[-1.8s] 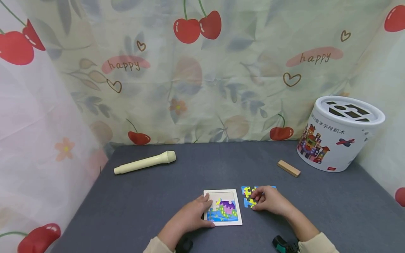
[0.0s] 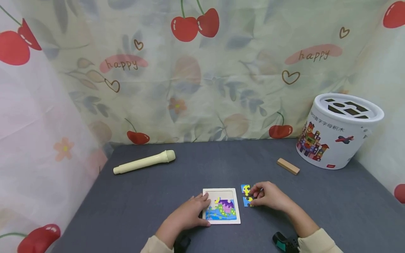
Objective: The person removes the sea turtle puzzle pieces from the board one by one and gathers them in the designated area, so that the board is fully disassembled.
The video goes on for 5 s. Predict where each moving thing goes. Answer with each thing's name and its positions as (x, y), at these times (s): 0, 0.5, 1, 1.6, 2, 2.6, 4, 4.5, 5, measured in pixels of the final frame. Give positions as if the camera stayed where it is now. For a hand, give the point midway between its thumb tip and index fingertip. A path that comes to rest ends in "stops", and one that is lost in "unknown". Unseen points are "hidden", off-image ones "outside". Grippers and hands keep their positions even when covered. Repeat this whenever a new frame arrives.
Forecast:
green, yellow and purple puzzle piece: (220, 205) (220, 205) (219, 205) (219, 205) (219, 204) (225, 202) (265, 201) stops
left hand: (212, 210) (213, 216) (217, 223) stops
right hand: (248, 196) (230, 195) (219, 198) (219, 198) (219, 197) (224, 192) (260, 192) (260, 193) (262, 196)

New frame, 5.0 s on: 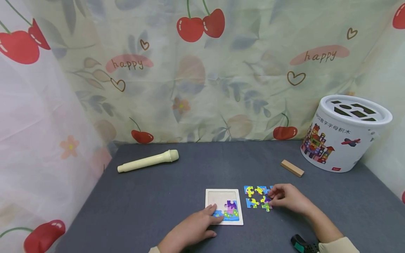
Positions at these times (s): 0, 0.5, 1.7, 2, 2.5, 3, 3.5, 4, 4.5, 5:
right hand: (265, 198) (265, 201) (254, 197) (239, 195) (228, 197) (229, 201) (230, 200) (231, 200) (230, 199) (236, 195)

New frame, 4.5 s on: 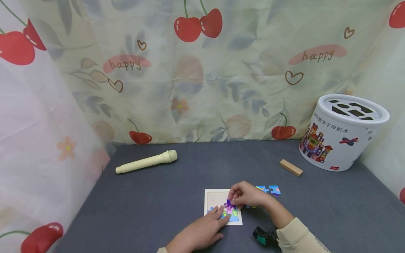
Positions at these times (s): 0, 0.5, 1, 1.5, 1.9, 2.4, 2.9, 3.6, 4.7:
purple and pink puzzle piece: (231, 204) (236, 202) (255, 200) (270, 202) (278, 203) stops
right hand: (229, 199) (235, 195) (253, 194) (266, 196) (275, 195) (276, 197) (276, 199) (277, 201) (273, 194)

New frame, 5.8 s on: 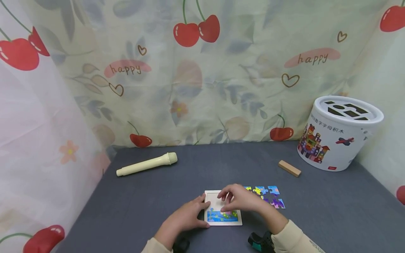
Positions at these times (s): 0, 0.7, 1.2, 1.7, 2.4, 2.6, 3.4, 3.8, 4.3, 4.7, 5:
blue corner puzzle piece: (213, 216) (212, 216) (212, 215) (212, 214) (226, 213) (234, 212) (253, 218) stops
right hand: (219, 202) (213, 211) (213, 208) (211, 206) (225, 203) (233, 203) (250, 207) (252, 209) (254, 216) stops

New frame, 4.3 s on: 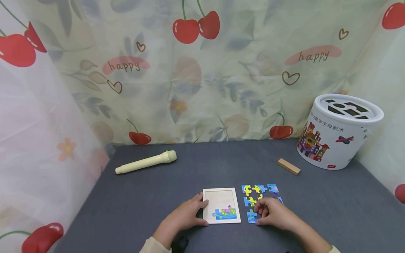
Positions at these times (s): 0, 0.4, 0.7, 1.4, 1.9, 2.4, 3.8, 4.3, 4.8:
right hand: (253, 214) (252, 213) (252, 212) (232, 206) (222, 206) stops

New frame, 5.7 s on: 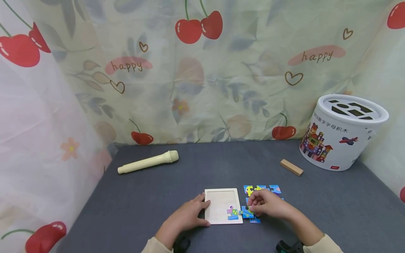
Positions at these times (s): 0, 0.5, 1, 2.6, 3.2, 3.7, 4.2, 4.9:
blue and green edge puzzle piece: (247, 212) (262, 214) (268, 216) (269, 218) stops
right hand: (246, 204) (260, 206) (265, 208) (268, 216) (268, 215) (269, 215) (269, 211) (245, 201)

